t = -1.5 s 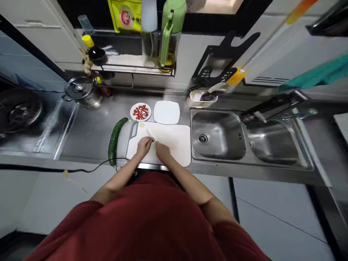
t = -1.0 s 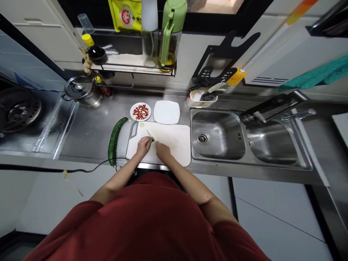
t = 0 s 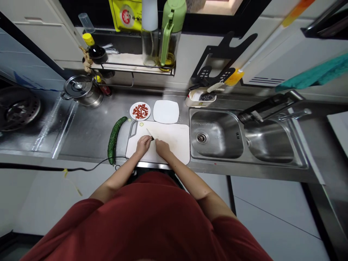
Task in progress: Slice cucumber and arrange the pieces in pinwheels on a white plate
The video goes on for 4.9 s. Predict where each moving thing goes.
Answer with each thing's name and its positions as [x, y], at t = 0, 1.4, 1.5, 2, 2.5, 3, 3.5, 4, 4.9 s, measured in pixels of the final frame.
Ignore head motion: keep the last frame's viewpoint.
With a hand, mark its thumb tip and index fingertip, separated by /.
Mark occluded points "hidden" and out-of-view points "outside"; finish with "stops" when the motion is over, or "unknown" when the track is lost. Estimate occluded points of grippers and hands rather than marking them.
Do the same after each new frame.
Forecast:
kitchen cleaver with black handle: [153, 138] [154, 140] [156, 142] [152, 137] [158, 144] [155, 140] [158, 144] [162, 146] [170, 148]
left hand: [150, 140]/[152, 139] [150, 140]/[152, 139] [150, 140]/[152, 139] [150, 139]/[152, 139] [150, 139]/[152, 139] [150, 139]/[152, 139] [150, 140]/[152, 139] [150, 139]/[151, 137] [160, 141]/[160, 139]
right hand: [159, 144]/[156, 143] [161, 147]/[158, 146] [162, 149]/[159, 147] [157, 143]/[155, 141] [164, 152]/[161, 150] [160, 147]/[158, 145] [165, 153]/[162, 150] [168, 153]/[166, 150] [171, 150]/[167, 143]

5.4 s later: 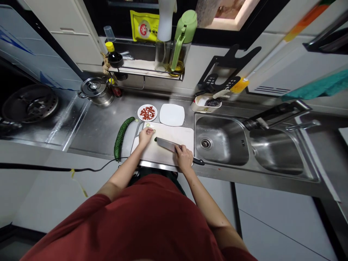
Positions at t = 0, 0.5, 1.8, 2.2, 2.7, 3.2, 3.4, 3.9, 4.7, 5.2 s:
kitchen cleaver with black handle: [172, 147] [175, 147] [174, 141] [169, 142] [161, 141] [160, 142] [160, 142] [159, 141] [157, 138] [158, 138]
left hand: [154, 131]/[153, 131] [149, 126]/[149, 124] [153, 139]/[154, 137] [155, 140]/[157, 138] stops
right hand: [178, 152]/[176, 146] [180, 153]/[178, 147] [176, 146]/[176, 146] [171, 146]/[171, 147] [166, 148]/[164, 147] [166, 151]/[163, 148] [165, 150]/[163, 148] [164, 148]/[162, 147] [162, 146]/[160, 145] [163, 147]/[160, 145]

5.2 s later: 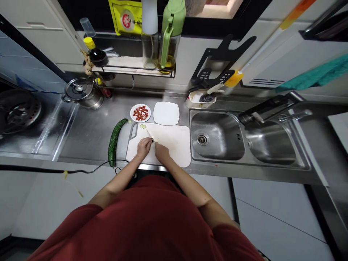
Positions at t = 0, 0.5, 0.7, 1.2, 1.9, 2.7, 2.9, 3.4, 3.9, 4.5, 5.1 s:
kitchen cleaver with black handle: [153, 139] [154, 140] [153, 139] [152, 138] [154, 140] [155, 142] [154, 140] [155, 142] [159, 147] [162, 151] [166, 147]
thin cucumber slice: hidden hidden hidden hidden hidden hidden hidden hidden hidden [156, 141] [163, 140]
left hand: [151, 142]/[153, 142] [151, 142]/[153, 141] [151, 142]/[153, 141] [151, 142]/[153, 141] [151, 142]/[153, 141] [151, 142]/[153, 141] [151, 142]/[153, 141] [151, 142]/[152, 141] [151, 142]/[153, 141] [151, 141]/[152, 140] [148, 135]/[148, 133]
right hand: [158, 148]/[156, 146] [159, 149]/[157, 147] [159, 148]/[156, 146] [157, 146]/[155, 144] [159, 148]/[157, 146] [161, 151]/[158, 149] [158, 147]/[156, 145] [160, 151]/[158, 148] [165, 157]/[162, 154] [167, 157]/[165, 155] [173, 149]/[170, 143]

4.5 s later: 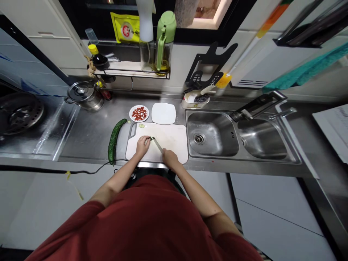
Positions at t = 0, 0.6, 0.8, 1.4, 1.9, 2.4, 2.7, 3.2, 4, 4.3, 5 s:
kitchen cleaver with black handle: [160, 149] [164, 144] [164, 144] [167, 145] [170, 144] [169, 144] [169, 143] [171, 141] [165, 138] [159, 139] [155, 142]
thin cucumber slice: [154, 138] [160, 137] [159, 138] [154, 134] [144, 126] stops
left hand: [149, 139]/[150, 138] [147, 133]/[147, 131] [157, 138]/[156, 134] [153, 136]/[153, 135] [144, 127]/[144, 125] [144, 128]/[145, 128] [143, 128]/[145, 127] [141, 128]/[141, 125] [146, 141]/[147, 138] [148, 140]/[149, 139] [150, 141]/[152, 140]
right hand: [165, 154]/[163, 153] [171, 146]/[168, 140] [170, 146]/[167, 140] [173, 150]/[170, 143] [176, 150]/[173, 143] [175, 150]/[173, 143] [175, 150]/[173, 143] [175, 147]/[175, 142] [166, 142]/[165, 144] [162, 144]/[162, 145] [158, 146]/[157, 146]

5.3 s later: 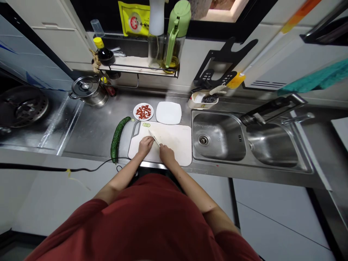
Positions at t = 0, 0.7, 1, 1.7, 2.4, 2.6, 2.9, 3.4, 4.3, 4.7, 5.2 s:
right hand: [163, 149]/[161, 148] [162, 149]/[160, 148] [161, 147]/[159, 146] [159, 145]/[157, 144] [160, 147]/[158, 146] [160, 145]/[157, 145] [160, 146]/[157, 145] [158, 143]/[156, 143] [160, 145]/[158, 144] [159, 145]/[157, 144] [162, 149]/[160, 148]

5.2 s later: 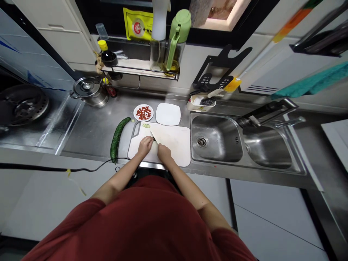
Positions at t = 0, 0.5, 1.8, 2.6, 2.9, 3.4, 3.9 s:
kitchen cleaver with black handle: [156, 141] [154, 137] [164, 148] [170, 145] [170, 146] [173, 148] [175, 147]
thin cucumber slice: hidden hidden [158, 137] [166, 139] [164, 140] [155, 133] [150, 126]
left hand: [152, 141]/[154, 141] [152, 141]/[154, 141] [152, 141]/[154, 139] [155, 134]/[155, 131] [165, 142]/[164, 139] [154, 134]/[154, 134] [149, 127]/[150, 124]
right hand: [162, 149]/[159, 148] [159, 145]/[157, 143] [169, 155]/[167, 154] [176, 149]/[173, 141] [174, 149]/[171, 142] [179, 153]/[177, 146] [181, 154]/[179, 147]

